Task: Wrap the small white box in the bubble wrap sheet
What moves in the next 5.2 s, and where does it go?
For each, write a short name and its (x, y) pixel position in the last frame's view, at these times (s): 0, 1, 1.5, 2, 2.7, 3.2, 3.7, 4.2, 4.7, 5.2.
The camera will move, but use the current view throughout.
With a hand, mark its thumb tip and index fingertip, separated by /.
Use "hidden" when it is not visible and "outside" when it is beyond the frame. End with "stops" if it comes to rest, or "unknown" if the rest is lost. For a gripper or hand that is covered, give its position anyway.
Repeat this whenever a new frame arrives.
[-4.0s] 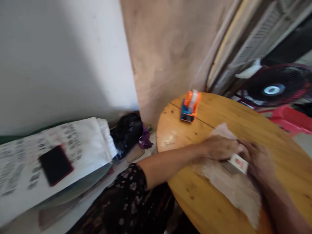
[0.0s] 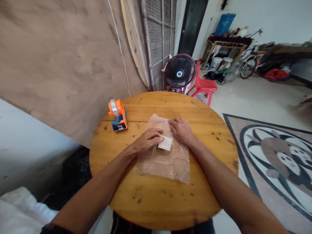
small white box: (165, 144) (175, 140) (209, 148) (208, 142) stops
bubble wrap sheet: (164, 156) (163, 155) (164, 153) (165, 154) (164, 152) (166, 150) (166, 150) (166, 151) (166, 149) (165, 148)
left hand: (163, 139)/(163, 142) (160, 135)/(166, 126) (163, 146)/(167, 129) (163, 150)/(165, 133) (162, 148)/(160, 136) (165, 139)/(166, 129) (165, 139)/(164, 128) (166, 138)/(167, 129) (166, 139)/(165, 129) (159, 134)/(154, 124)
right hand: (171, 125)/(168, 121) (175, 146)/(172, 134) (195, 147)/(191, 139) (168, 132)/(166, 126) (168, 133)/(168, 125) (169, 133)/(168, 125) (170, 132)/(171, 123) (170, 132)/(171, 123) (169, 135)/(170, 126) (170, 135)/(172, 125)

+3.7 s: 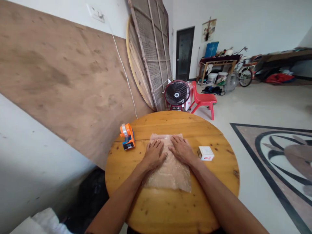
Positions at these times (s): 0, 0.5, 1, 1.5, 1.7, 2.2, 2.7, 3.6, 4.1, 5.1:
left hand: (166, 154)/(165, 144) (167, 153)/(168, 145) (167, 154)/(166, 145) (161, 149)/(157, 142) (162, 151)/(160, 142) (166, 155)/(165, 147) (167, 164)/(166, 147) (165, 165)/(167, 157) (166, 167)/(165, 158) (165, 166)/(161, 158)
right hand: (170, 147)/(170, 139) (170, 147)/(170, 139) (170, 150)/(170, 142) (171, 150)/(172, 141) (170, 150)/(172, 141) (171, 149)/(172, 140) (172, 147)/(173, 141) (173, 147)/(172, 140) (173, 147)/(172, 140) (176, 169)/(176, 161)

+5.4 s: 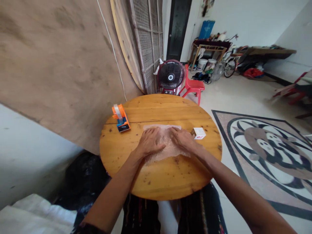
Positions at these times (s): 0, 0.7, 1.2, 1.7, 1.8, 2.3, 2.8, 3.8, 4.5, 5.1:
small white box: (198, 133) (198, 133) (198, 133) (197, 133) (198, 134) (169, 162) (169, 139) (165, 135) stops
left hand: (164, 145)/(161, 131) (166, 152)/(164, 134) (166, 153)/(164, 134) (165, 154)/(165, 136) (165, 154)/(165, 136) (164, 151)/(164, 136) (164, 153)/(164, 136) (165, 151)/(163, 127) (164, 148)/(162, 127) (164, 147)/(164, 127)

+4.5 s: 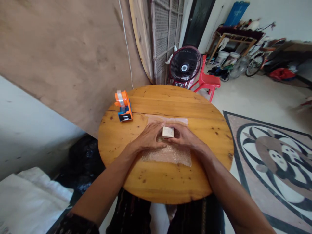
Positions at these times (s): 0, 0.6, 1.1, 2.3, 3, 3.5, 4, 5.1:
bubble wrap sheet: (167, 143) (167, 142) (168, 135) (173, 130) (169, 130) (168, 130) (168, 127) (169, 127)
left hand: (165, 146)/(167, 123) (167, 145)/(170, 123) (168, 149)/(172, 131) (170, 130)/(168, 130) (167, 129)/(162, 130) (161, 131)/(153, 133) (164, 132)/(158, 131) (170, 128)/(168, 130)
right hand: (168, 140)/(164, 127) (176, 125)/(169, 119) (178, 123)/(171, 114) (181, 126)/(174, 118) (172, 128)/(170, 129) (172, 128)/(167, 125) (174, 128)/(169, 115) (172, 128)/(168, 115)

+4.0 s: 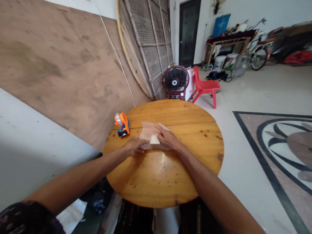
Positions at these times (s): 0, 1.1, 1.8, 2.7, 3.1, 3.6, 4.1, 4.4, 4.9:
small white box: (155, 140) (155, 141) (158, 142) (158, 141) (159, 141) (160, 141) (159, 142) (162, 142) hidden
bubble wrap sheet: (155, 136) (155, 135) (155, 132) (159, 137) (160, 135) (161, 135) (161, 135) (160, 134) (154, 133)
left hand: (151, 140)/(147, 141) (154, 136)/(152, 138) (153, 140)/(157, 139) (152, 140)/(157, 138) (152, 141)/(157, 139) (152, 141)/(156, 140) (152, 142)/(158, 140) stops
right hand: (159, 135)/(155, 126) (158, 137)/(154, 125) (157, 136)/(154, 125) (160, 127)/(160, 122) (161, 130)/(160, 126) (167, 138)/(172, 128) (169, 140)/(176, 131) (167, 140)/(171, 144) (155, 135)/(159, 139)

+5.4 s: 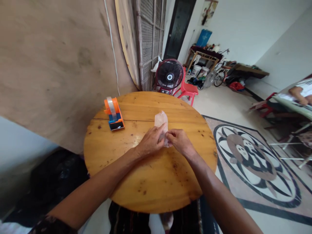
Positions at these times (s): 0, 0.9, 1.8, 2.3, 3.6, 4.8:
left hand: (162, 139)/(167, 124) (163, 137)/(164, 135) (162, 135)/(162, 135) (161, 136)/(161, 132) (164, 136)/(165, 122) (164, 136)/(166, 124)
right hand: (167, 134)/(166, 140) (166, 141)/(162, 139) (166, 108)/(163, 107) (168, 111)/(167, 112) (167, 109)/(168, 110) (169, 113)/(166, 112)

